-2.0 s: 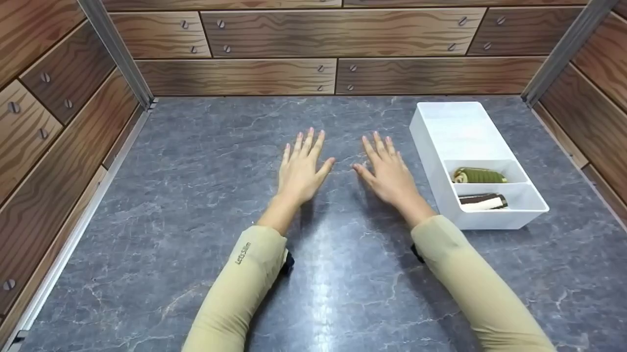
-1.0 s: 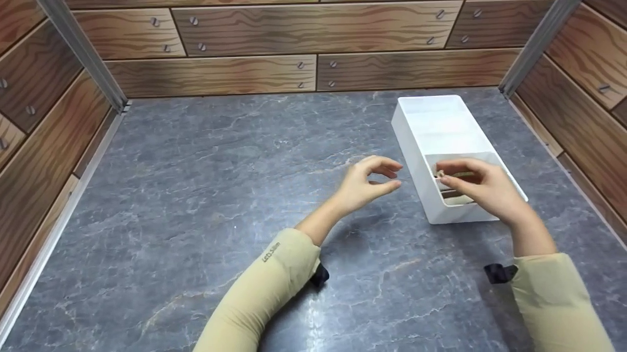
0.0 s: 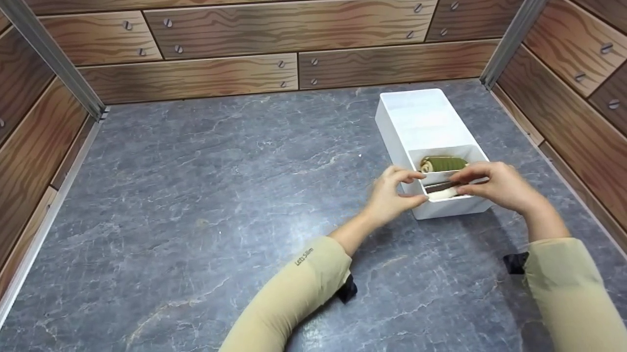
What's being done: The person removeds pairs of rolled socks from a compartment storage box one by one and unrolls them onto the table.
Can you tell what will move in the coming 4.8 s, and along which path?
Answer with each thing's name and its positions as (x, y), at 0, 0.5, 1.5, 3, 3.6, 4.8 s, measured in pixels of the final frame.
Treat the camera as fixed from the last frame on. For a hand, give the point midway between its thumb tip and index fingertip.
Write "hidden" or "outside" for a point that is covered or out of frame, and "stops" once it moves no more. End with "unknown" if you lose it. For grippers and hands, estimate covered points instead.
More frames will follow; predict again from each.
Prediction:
brown striped sock: (443, 192) (446, 191) (447, 190) (450, 184) (445, 170) (310, 191)
left hand: (431, 192) (432, 193) (431, 193) (428, 190) (424, 178) (316, 190)
right hand: (456, 189) (460, 191) (458, 195) (468, 185) (464, 171) (337, 189)

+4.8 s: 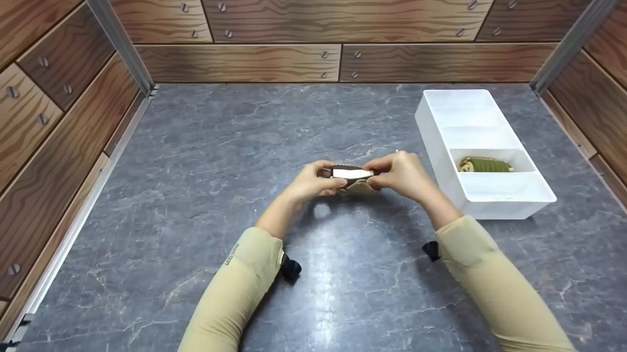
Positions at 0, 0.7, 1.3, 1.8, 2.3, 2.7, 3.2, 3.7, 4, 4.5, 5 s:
brown striped sock: (351, 177) (345, 182) (348, 182) (350, 181) (345, 181) (345, 179) (345, 177) (351, 192) (350, 190) (350, 188) (351, 197)
left hand: (351, 180) (343, 183) (343, 174) (356, 192) (359, 203) (359, 199) (366, 194) (369, 218) (368, 213) (371, 209) (373, 231)
right hand: (372, 181) (363, 180) (360, 179) (360, 180) (360, 164) (361, 154) (362, 163) (368, 159) (366, 155) (360, 175) (355, 156)

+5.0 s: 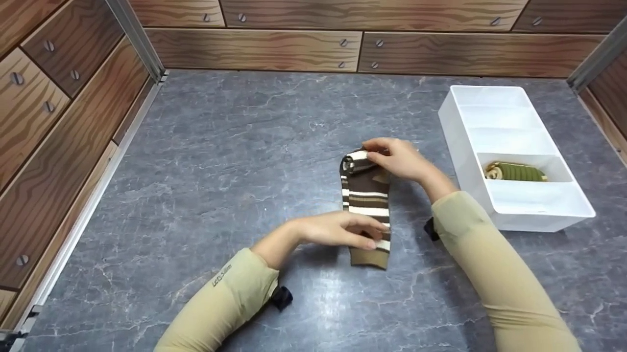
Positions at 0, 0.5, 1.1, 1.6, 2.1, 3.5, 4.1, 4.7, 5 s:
brown striped sock: (366, 200) (366, 194) (368, 201) (369, 203) (369, 203) (364, 193) (356, 192) (351, 193) (357, 191)
left hand: (389, 239) (390, 222) (393, 249) (395, 255) (395, 254) (364, 228) (341, 200) (342, 175) (362, 169)
right hand: (372, 155) (376, 181) (361, 156) (360, 155) (361, 158) (389, 159) (409, 171) (407, 212) (395, 234)

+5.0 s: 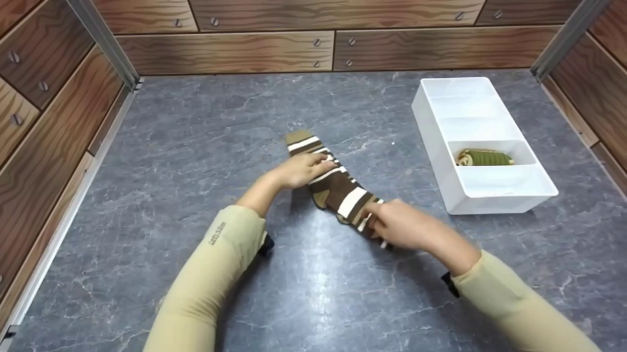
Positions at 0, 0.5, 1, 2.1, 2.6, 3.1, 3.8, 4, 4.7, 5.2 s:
brown striped sock: (336, 186) (356, 183) (369, 182) (367, 180) (367, 182) (367, 181) (336, 188) (328, 196) stops
brown striped sock: hidden (377, 189) (389, 185) (386, 188) (386, 188) (386, 188) (386, 188) (386, 188) (386, 188) (375, 201)
left hand: (340, 165) (373, 158) (387, 159) (354, 158) (355, 158) (359, 148) (332, 156) (325, 164) (333, 155) (349, 182)
right hand: (374, 225) (384, 232) (395, 231) (406, 217) (407, 214) (406, 216) (371, 219) (362, 234) (384, 206) (384, 211)

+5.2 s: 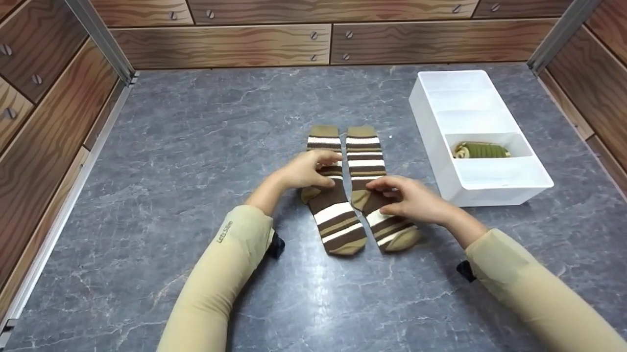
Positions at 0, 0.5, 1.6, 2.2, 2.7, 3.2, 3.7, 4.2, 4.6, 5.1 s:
brown striped sock: (328, 194) (329, 194) (329, 194) (344, 188) (357, 181) (358, 181) (370, 171) stops
brown striped sock: (372, 191) (373, 190) (373, 191) (387, 182) (399, 176) (399, 175) (412, 163) stops
left hand: (347, 176) (344, 182) (342, 182) (357, 177) (368, 172) (374, 169) (413, 159) (462, 178) (466, 181) (465, 183)
right hand: (381, 204) (381, 206) (381, 205) (394, 197) (405, 192) (404, 191) (443, 179) (493, 154) (494, 150) (484, 157)

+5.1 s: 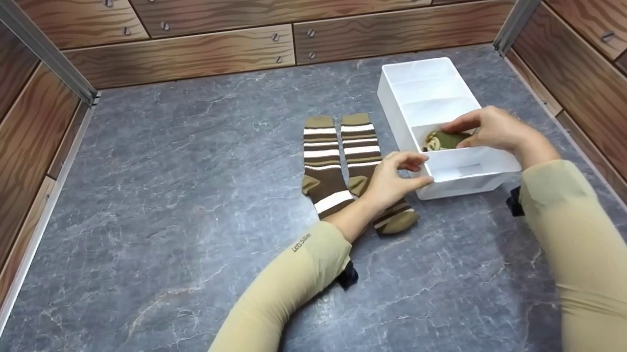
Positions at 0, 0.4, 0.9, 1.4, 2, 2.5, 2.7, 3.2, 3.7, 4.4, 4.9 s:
rolled green socks: (449, 140) (446, 140) (446, 141) (445, 140) (446, 136) (442, 123) (438, 123) (431, 123) (396, 119) (302, 126) (257, 163)
left hand: (435, 175) (434, 175) (434, 175) (435, 175) (435, 175) (421, 151) (420, 141) (419, 136) (388, 133) (303, 139) (262, 174)
right hand: (453, 145) (451, 148) (453, 148) (454, 147) (459, 139) (457, 125) (453, 125) (444, 124) (412, 120) (321, 127) (275, 161)

